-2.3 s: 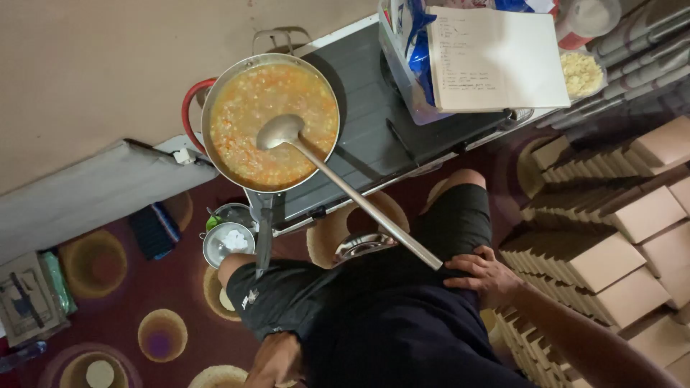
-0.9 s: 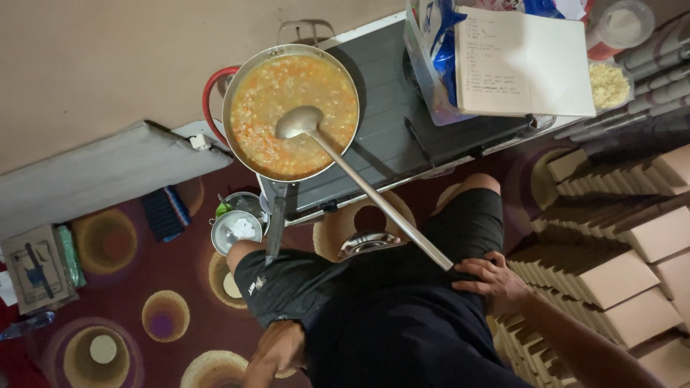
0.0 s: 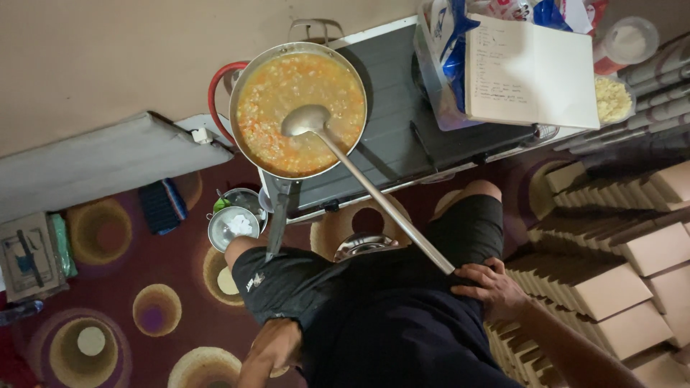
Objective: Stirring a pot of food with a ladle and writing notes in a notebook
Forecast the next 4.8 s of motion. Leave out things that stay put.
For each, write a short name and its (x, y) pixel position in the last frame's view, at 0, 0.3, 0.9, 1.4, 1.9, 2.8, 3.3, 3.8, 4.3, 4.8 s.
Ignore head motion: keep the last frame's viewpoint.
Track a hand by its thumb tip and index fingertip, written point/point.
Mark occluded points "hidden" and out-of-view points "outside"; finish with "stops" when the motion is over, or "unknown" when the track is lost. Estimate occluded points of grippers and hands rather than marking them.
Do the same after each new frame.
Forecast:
black pen: (422, 143) (422, 143) (422, 143) (422, 143) (422, 143) (414, 158) (569, 26) (543, 21) (541, 22) (550, 20)

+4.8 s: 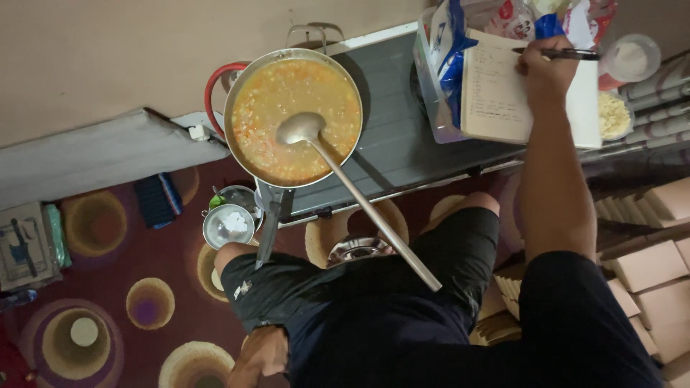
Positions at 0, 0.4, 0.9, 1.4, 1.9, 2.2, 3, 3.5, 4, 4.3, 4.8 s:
black pen: (556, 53) (557, 74) (559, 60) (555, 59) (550, 63) (540, 65) (540, 66) (553, 59) stops
left hand: (300, 327)/(295, 327) (297, 329)/(291, 327) (293, 332)/(288, 329) (299, 335)/(295, 331) (278, 359)/(274, 356) (298, 343)/(295, 342) (290, 334)/(284, 333) (296, 328)/(291, 326) (294, 333)/(289, 331) stops
right hand: (525, 51)/(530, 47) (524, 69)/(530, 65) (524, 59)/(530, 55) (523, 56)/(529, 52) (517, 58)/(523, 54) (515, 62)/(519, 56) (509, 62)/(510, 54) (518, 60)/(520, 54) stops

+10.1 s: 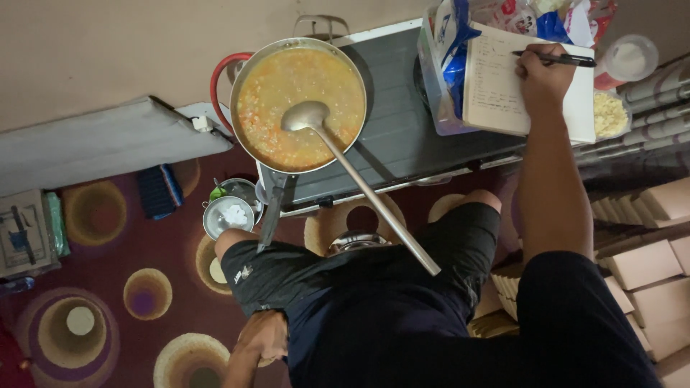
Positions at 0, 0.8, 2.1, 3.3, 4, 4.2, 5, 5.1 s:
black pen: (554, 58) (550, 58) (553, 58) (576, 64) (383, 304) (377, 324) (371, 303) (370, 304)
left hand: (288, 333)/(283, 330) (278, 353)/(271, 349) (281, 335)/(277, 334) (292, 330)/(293, 325) (385, 304)/(393, 275) (389, 310)/(401, 288) (389, 296)/(390, 271) (379, 297)/(388, 272)
right hand: (525, 50)/(528, 51) (520, 54)/(524, 52) (525, 52)/(530, 52) (565, 56)/(560, 47) (383, 334)/(352, 305) (378, 346)/(348, 318) (364, 323)/(342, 306) (364, 327)/(342, 309)

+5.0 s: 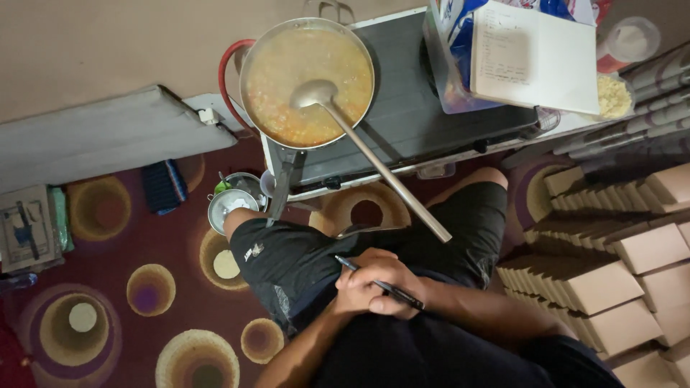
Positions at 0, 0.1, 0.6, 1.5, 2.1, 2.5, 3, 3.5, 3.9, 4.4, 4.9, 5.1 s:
black pen: (379, 282) (378, 283) (373, 284) (366, 281) (369, 277) (367, 285) (368, 284) (368, 282) (366, 283) (367, 281) (402, 275) (456, 200)
left hand: (396, 281)/(396, 258) (386, 282)/(394, 257) (394, 283)/(394, 252) (468, 251)/(452, 230) (356, 282)/(343, 272) (354, 276)/(342, 264) (366, 268)/(354, 254) (378, 267)/(368, 250) (384, 267)/(376, 248) (384, 272)/(380, 250) (362, 269)/(359, 275) (327, 296)/(325, 281)
right hand: (373, 302)/(350, 286) (373, 305)/(350, 288) (366, 303)/(346, 284) (357, 287)/(340, 276) (353, 283)/(341, 276) (349, 296)/(342, 282) (353, 284)/(340, 281) (351, 290)/(344, 276) (350, 285)/(340, 280) (351, 284)/(342, 276) (390, 284)/(378, 283) (579, 211)/(535, 205)

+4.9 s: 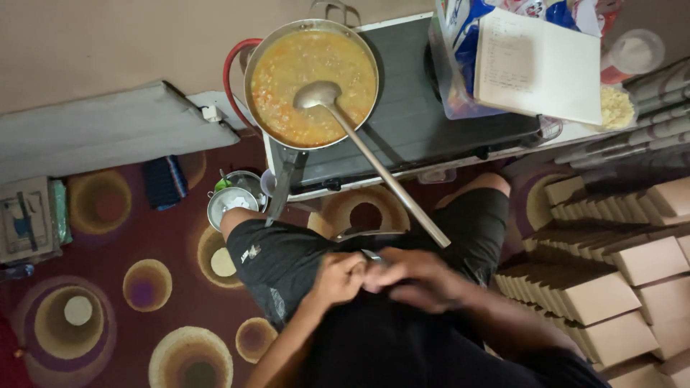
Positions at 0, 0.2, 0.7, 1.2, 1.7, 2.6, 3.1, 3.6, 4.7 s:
black pen: (401, 274) (458, 202) (577, 49) (561, 48) (561, 48) (572, 47) (565, 52) (563, 51) (569, 53)
left hand: (361, 268)/(358, 273) (325, 293)/(323, 278) (296, 318)/(287, 282) stops
right hand: (389, 283)/(376, 282) (580, 215)/(536, 208) (545, 44)/(551, 41) (532, 46)/(536, 45) (530, 46)/(535, 46) (539, 45)/(545, 46) (534, 48)/(540, 47) (532, 49)/(537, 47) (540, 49)/(543, 48)

